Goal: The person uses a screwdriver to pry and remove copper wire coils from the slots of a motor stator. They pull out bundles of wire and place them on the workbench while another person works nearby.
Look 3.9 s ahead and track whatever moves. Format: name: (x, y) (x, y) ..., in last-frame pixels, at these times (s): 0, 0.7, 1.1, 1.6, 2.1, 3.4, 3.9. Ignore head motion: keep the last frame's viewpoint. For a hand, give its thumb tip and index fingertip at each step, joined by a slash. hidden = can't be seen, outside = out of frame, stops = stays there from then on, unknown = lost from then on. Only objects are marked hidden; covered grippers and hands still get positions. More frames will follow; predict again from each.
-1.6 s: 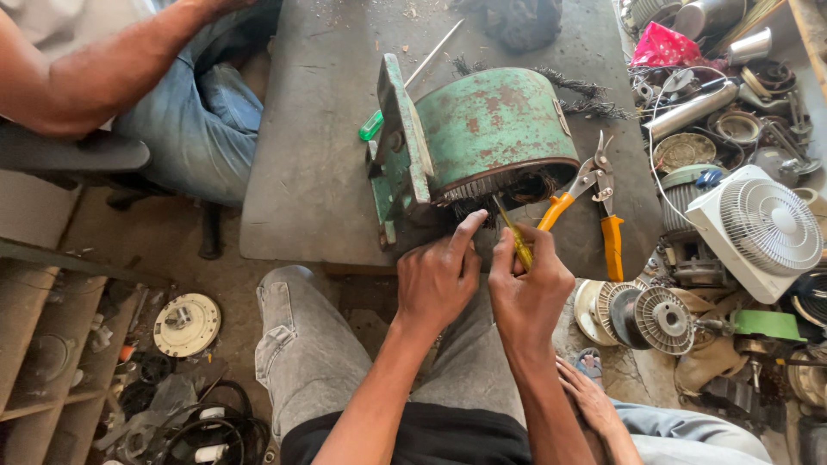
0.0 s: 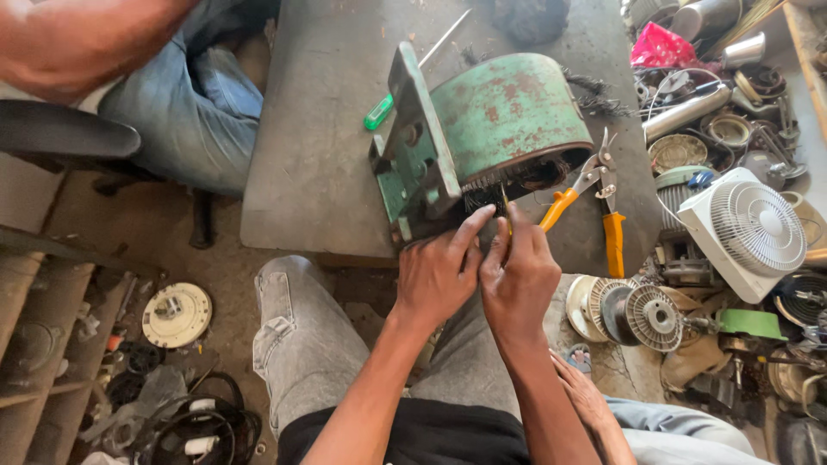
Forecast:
small yellow screwdriver: (508, 216) (521, 221) (515, 210) hidden hidden (503, 181) hidden
green motor stator housing: (485, 136) (496, 136) (504, 143) (509, 131) (505, 130) (495, 140) (502, 137)
right hand: (505, 224)/(514, 205) (511, 216)/(515, 188) (503, 212)/(507, 184) (498, 202)/(508, 194) (500, 205)/(505, 175) (506, 199)/(510, 182) (495, 178)/(503, 175)

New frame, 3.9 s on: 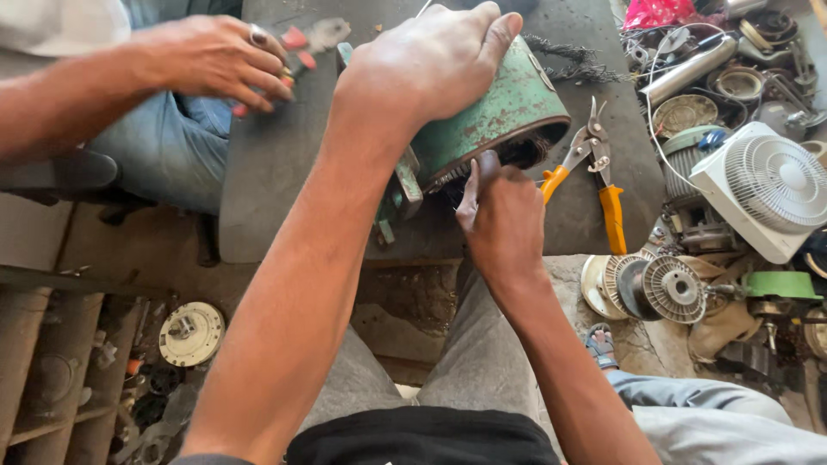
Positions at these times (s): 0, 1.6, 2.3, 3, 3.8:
small yellow screwdriver: hidden (467, 151) (461, 197) (456, 247) (460, 290)
right hand: (474, 170)/(482, 166) (469, 159)/(471, 152) (453, 179)/(453, 163) (468, 272)/(465, 244) (469, 297)/(460, 276)

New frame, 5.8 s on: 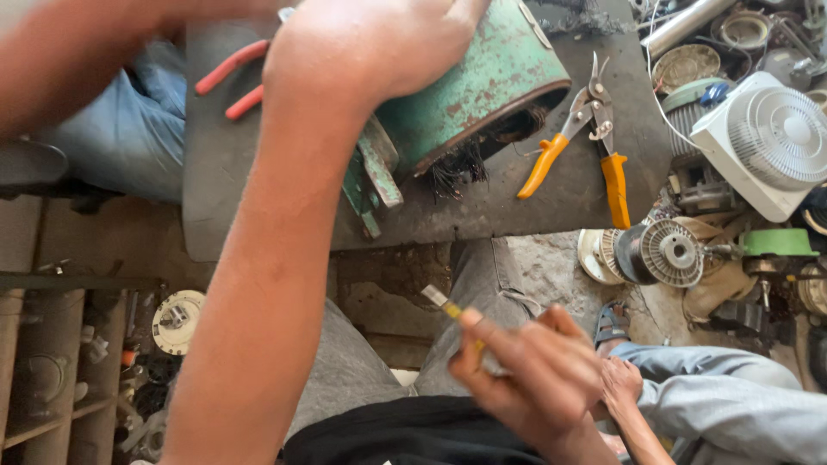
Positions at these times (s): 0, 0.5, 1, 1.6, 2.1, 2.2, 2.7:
small yellow screwdriver: (457, 315) (514, 197) (516, 197) (506, 193) (498, 190) (492, 190) (492, 180)
green motor stator housing: hidden (454, 99) (452, 100) (449, 99) (452, 99) (451, 100) (450, 81)
right hand: (479, 328)/(475, 305) (499, 199)/(521, 181) (502, 191)/(517, 176) (490, 190)/(506, 174) (488, 190)/(501, 175) (485, 190)/(497, 174) (483, 172)/(496, 165)

